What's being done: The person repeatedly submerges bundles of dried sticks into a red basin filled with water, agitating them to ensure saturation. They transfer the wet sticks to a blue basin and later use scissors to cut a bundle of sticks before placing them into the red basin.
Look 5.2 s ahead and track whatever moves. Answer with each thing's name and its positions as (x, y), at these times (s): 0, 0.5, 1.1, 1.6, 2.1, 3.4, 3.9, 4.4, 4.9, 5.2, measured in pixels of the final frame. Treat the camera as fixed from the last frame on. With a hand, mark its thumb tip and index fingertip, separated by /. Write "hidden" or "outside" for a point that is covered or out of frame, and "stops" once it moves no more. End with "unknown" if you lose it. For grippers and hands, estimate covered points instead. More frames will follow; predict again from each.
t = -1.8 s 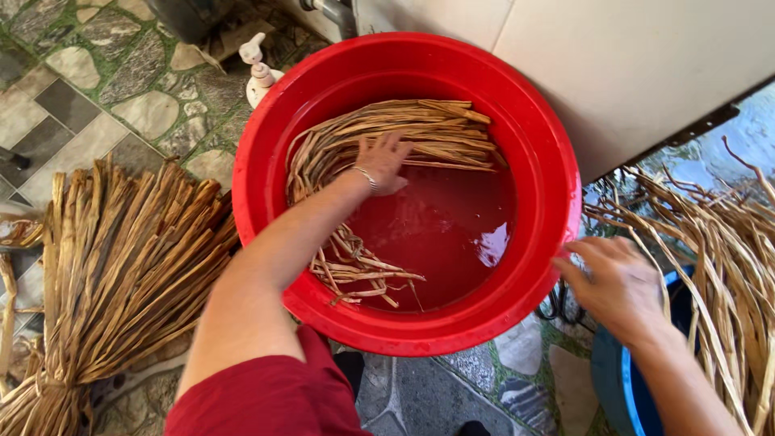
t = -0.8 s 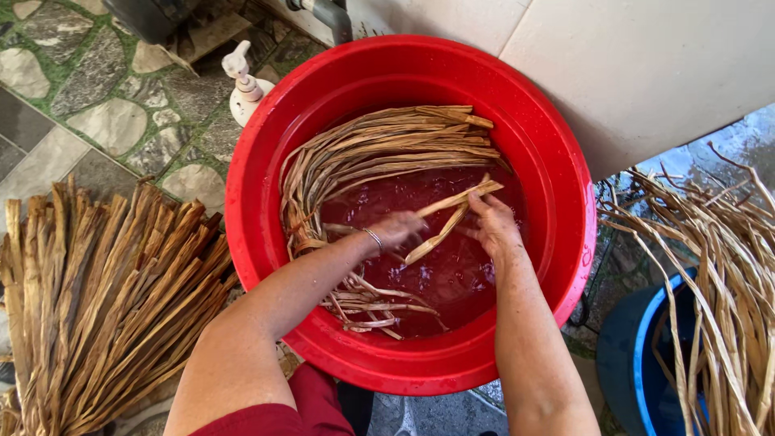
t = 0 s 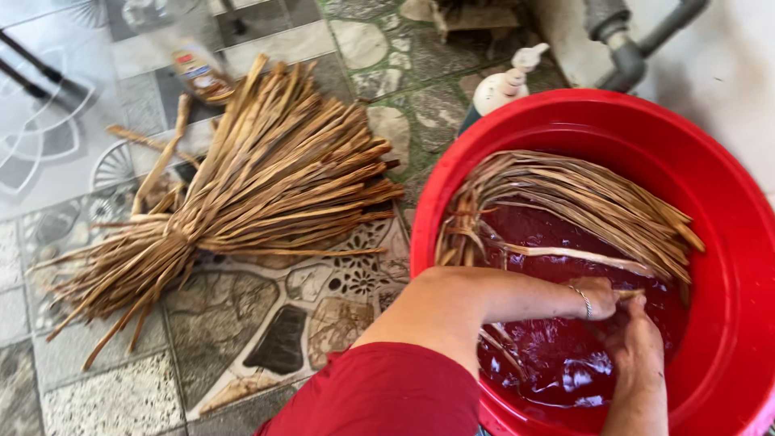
handful of long tan dried stalks: (624, 294) (624, 318) (608, 333) (606, 323) (711, 351) (551, 347) (596, 313) (575, 340) (567, 369) (582, 342)
left hand: (617, 298)/(604, 306) (620, 314)/(607, 329) (582, 338)/(557, 343) (574, 316)/(552, 319) (571, 293)/(551, 292) (611, 268)/(594, 279) (564, 302)/(542, 309) (528, 254)/(522, 241) (551, 263)/(552, 259) (590, 258)/(588, 261)
right hand: (639, 300)/(615, 295) (639, 303)/(633, 301) (701, 330)/(683, 323) (727, 303)/(711, 298) outside (621, 258)/(603, 258) (725, 332)/(696, 328) (700, 307)/(685, 308) (623, 297)/(620, 301) (662, 289)/(640, 286)

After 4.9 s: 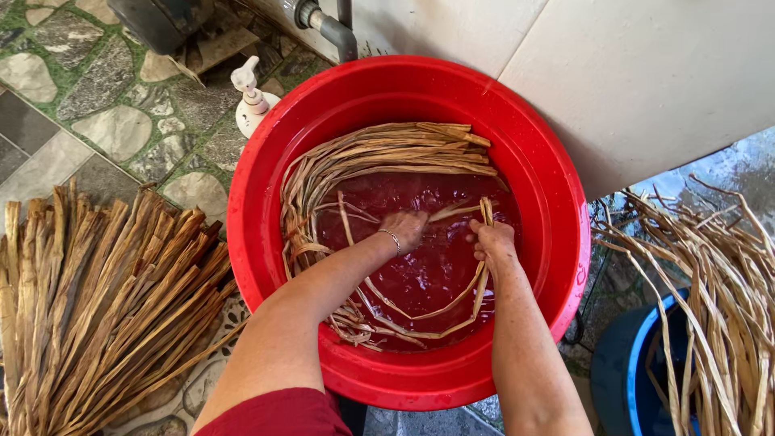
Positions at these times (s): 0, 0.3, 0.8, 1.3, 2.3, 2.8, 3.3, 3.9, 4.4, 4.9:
handful of long tan dried stalks: (472, 309) (466, 281) (461, 263) (454, 266) (449, 274) (481, 243) (543, 237) (517, 240) (469, 301) (481, 291)
left hand: (415, 230)/(415, 225) (431, 211)/(432, 213) (434, 227)/(438, 227) (458, 217)/(461, 224) (481, 210)/(472, 227) (456, 249)/(441, 257) (421, 248)/(407, 256) (422, 247)/(436, 194) (399, 217)/(403, 211) (423, 240)/(428, 245)
right hand: (474, 224)/(474, 228) (489, 203)/(477, 209) (507, 190)/(503, 184) (484, 193)/(488, 183) (496, 191)/(485, 192) (588, 172)/(567, 180) outside (606, 176)/(593, 181) (460, 246)/(460, 241) (480, 222)/(482, 225)

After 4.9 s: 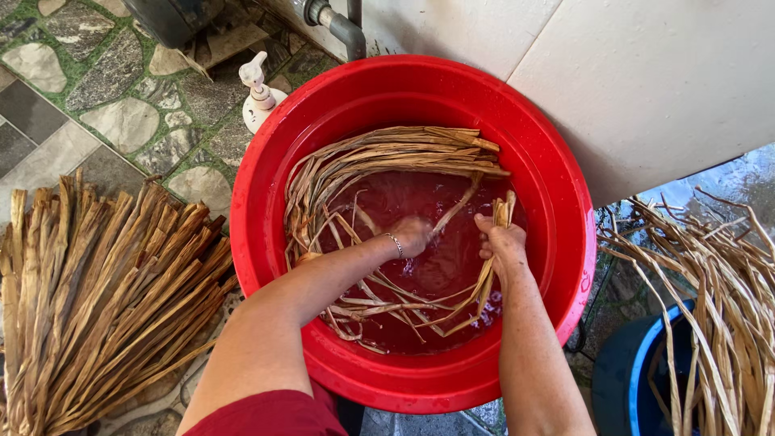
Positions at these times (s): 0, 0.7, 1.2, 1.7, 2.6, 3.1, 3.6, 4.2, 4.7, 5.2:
handful of long tan dried stalks: (480, 291) (470, 270) (471, 268) (470, 262) (452, 313) (471, 287) (471, 269) (469, 262) (542, 229) (543, 220)
left hand: (424, 238)/(429, 244) (470, 209)/(466, 216) (479, 225)/(466, 242) (452, 276)/(439, 286) (406, 206)/(424, 169) (427, 219)/(420, 226) (468, 220)/(459, 223) (481, 232)/(465, 248) (420, 232)/(409, 246) (400, 222)/(411, 188)
right hand: (481, 221)/(483, 225) (470, 202)/(464, 201) (499, 196)/(496, 195) (540, 197)/(531, 200) (435, 253)/(441, 234) (476, 210)/(476, 210) (476, 196)/(477, 195) (520, 189)/(515, 194) (735, 179)/(713, 180) (677, 148)/(668, 154)

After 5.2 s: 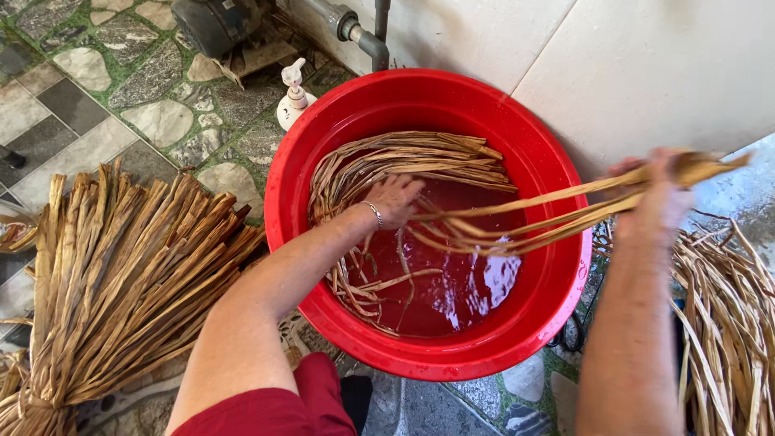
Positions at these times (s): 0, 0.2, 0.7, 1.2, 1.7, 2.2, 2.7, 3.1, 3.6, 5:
handful of long tan dried stalks: (545, 222) (483, 267) (468, 308) (471, 295) (472, 274) (466, 267) (463, 269) (500, 232) (555, 234) (473, 272)
left hand: (413, 220)/(423, 190) (424, 259)/(428, 226) (434, 196)/(445, 180) (433, 223)/(444, 213) (463, 216)/(463, 222) (473, 223)/(472, 226) (489, 219)/(479, 229) (457, 235)/(444, 244) (406, 235)/(405, 235) (455, 233)/(458, 240)
right hand: (663, 157)/(656, 163) (525, 198)/(523, 201) (482, 230)/(481, 230) (491, 226)/(486, 231) (502, 203)/(498, 199) (488, 192)/(485, 192) (503, 194)/(507, 194) (608, 179)/(597, 178) (769, 180)/(757, 185) (490, 200)/(487, 199)

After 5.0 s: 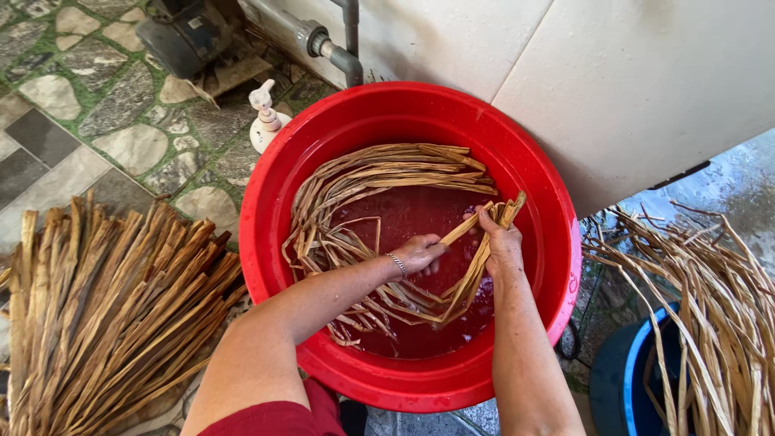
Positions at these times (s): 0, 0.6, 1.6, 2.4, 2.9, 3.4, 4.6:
handful of long tan dried stalks: (466, 285) (469, 272) (596, 188) (509, 233) (469, 286) (595, 200) outside
left hand: (445, 245)/(449, 251) (476, 244)/(470, 257) (511, 267)/(523, 171) (389, 213)/(394, 194) (366, 252)/(366, 239) (511, 275)/(525, 194) outside
right hand: (479, 210)/(476, 209) (518, 208)/(510, 210) outside/(774, 120) (645, 184)/(628, 185) (500, 210)/(499, 207) (743, 133)/(705, 134) outside

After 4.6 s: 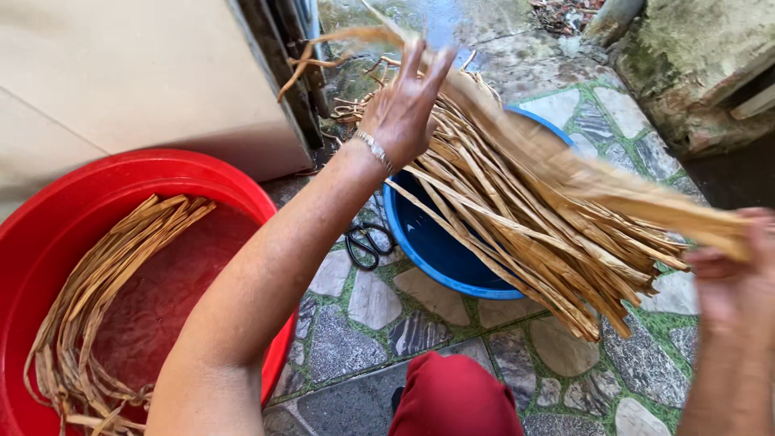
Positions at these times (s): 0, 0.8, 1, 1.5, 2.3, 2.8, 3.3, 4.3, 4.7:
handful of long tan dried stalks: (557, 163) (517, 187) (506, 187) hidden hidden hidden hidden hidden hidden
curved bundle of dried stalks: (85, 285) (85, 285) (85, 285) (85, 285) (140, 343) (152, 348) (121, 317) (121, 331) (121, 331)
single tan dried stalk: hidden hidden hidden hidden hidden hidden (226, 267) (258, 266) (267, 264)
left hand: (421, 122)/(447, 49) (333, 234)/(338, 216) (300, 231)/(302, 220) (122, 266)/(122, 261) (217, 286)/(211, 271) (227, 269)/(211, 262) (183, 283)/(171, 278) (256, 279)/(260, 273) (264, 265)/(274, 274)
right hand: (709, 230)/(704, 227) (621, 261)/(670, 259) (624, 263)/(661, 246) (449, 229)/(448, 223) (290, 319)/(307, 309) (303, 320)/(317, 308) (260, 260)/(276, 247) (252, 237)/(257, 234) (262, 257)/(261, 259)

